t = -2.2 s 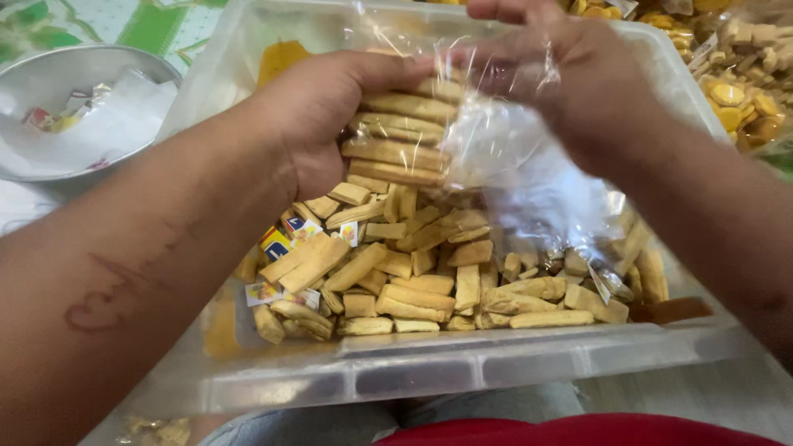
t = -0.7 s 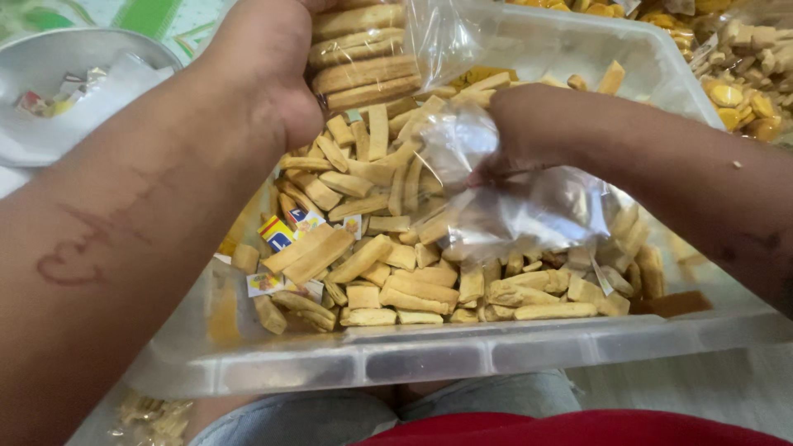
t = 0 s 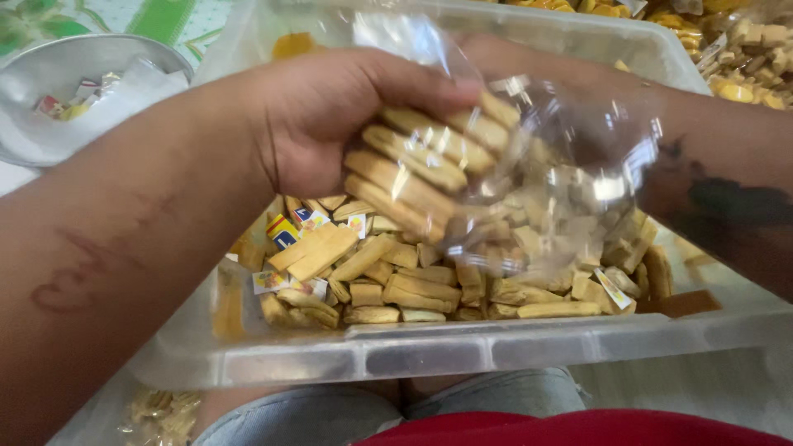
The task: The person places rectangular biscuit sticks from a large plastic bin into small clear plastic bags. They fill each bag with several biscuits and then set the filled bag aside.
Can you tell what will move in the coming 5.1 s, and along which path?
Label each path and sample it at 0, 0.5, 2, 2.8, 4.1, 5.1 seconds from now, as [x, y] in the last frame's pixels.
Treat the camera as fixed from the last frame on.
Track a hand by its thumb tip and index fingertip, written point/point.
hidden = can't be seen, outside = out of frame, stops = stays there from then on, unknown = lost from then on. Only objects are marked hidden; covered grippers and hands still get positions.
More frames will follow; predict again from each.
clear plastic bag of stacked biscuit sticks: [444, 167] [442, 196] [405, 78] [413, 73] [423, 91] [439, 116]
bunch of empty clear plastic bags: [403, 43] [372, 41] [375, 182] stops
rectangular biscuit stick: hidden hidden hidden hidden [509, 27] [484, 39]
left hand: [468, 95]/[479, 117] [483, 149]/[485, 165] [394, 6]/[415, 29] outside/[422, 22] [397, 18]/[415, 45] [431, 33]/[442, 62]
right hand: [426, 76]/[414, 90] [374, 77]/[401, 73] [511, 201]/[501, 184] [573, 8]/[567, 12] [534, 29]/[536, 30] [533, 37]/[517, 37]

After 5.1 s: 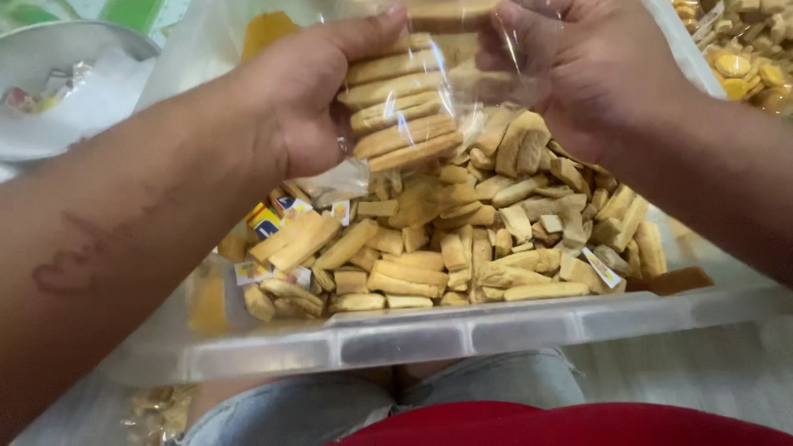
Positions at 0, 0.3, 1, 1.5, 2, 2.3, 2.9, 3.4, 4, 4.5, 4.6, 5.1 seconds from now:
clear plastic bag of stacked biscuit sticks: [413, 99] [421, 97] [419, 100] [418, 97] [412, 110] [418, 108] [419, 83] [410, 63] [354, 66] [340, 91] stops
rectangular biscuit stick: [451, 14] [462, 19] [452, 16] [442, 16] [415, 36] [416, 32] [417, 15] outside hidden hidden hidden hidden
left hand: [395, 12]/[411, 42] [406, 10]/[425, 39] [400, 10]/[414, 43] [403, 4]/[423, 38] [407, 16]/[423, 46] [405, 11]/[427, 43] [390, 9]/[419, 38] outside/[424, 23] [372, 25]/[364, 24] [353, 74]/[346, 75] [350, 82]/[341, 81] [353, 78]/[350, 74]
right hand: [502, 7]/[485, 9] [504, 22]/[498, 6] [508, 22]/outside [511, 36]/[491, 14] [485, 45]/[453, 52] [472, 64]/[448, 40] [492, 45]/[474, 49] [509, 49]/[500, 37] [525, 93]/[507, 105] [311, 275]/[251, 246] [313, 282]/[241, 268] [323, 271]/[261, 277]

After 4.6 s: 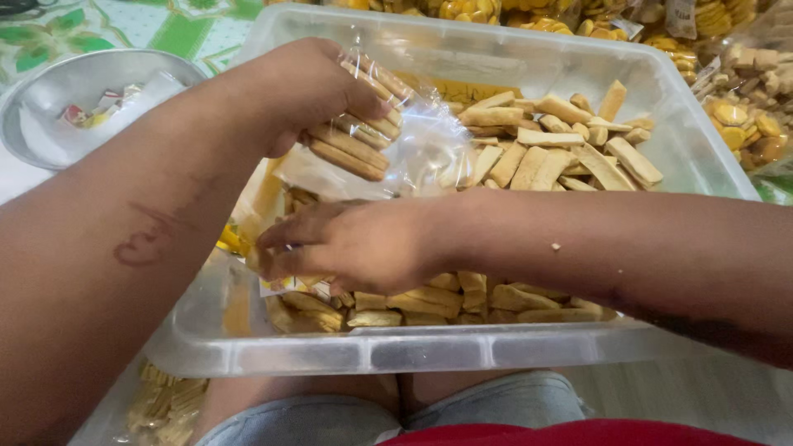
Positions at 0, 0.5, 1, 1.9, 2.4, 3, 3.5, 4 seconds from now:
clear plastic bag of stacked biscuit sticks: [365, 120] [367, 118] [363, 120] [366, 119] [370, 106] [388, 75] [422, 91] [425, 91]
small printed paper label: hidden hidden hidden hidden [391, 201] [539, 40] [520, 60] [501, 81]
left hand: [374, 112]/[364, 110] [378, 108]/[374, 105] [379, 108]/[374, 96] [382, 107]/[379, 98] [378, 76]/[382, 77] [371, 39]/[390, 46] [406, 43]/[434, 79] [413, 47]/[445, 86]
right hand: [331, 292]/[266, 275] [339, 282]/[282, 285] [324, 292]/[288, 299] [329, 294]/[304, 299] [394, 224]/[400, 218] [549, 42]/[549, 63] [516, 70]/[515, 66] [514, 71]/[518, 62]

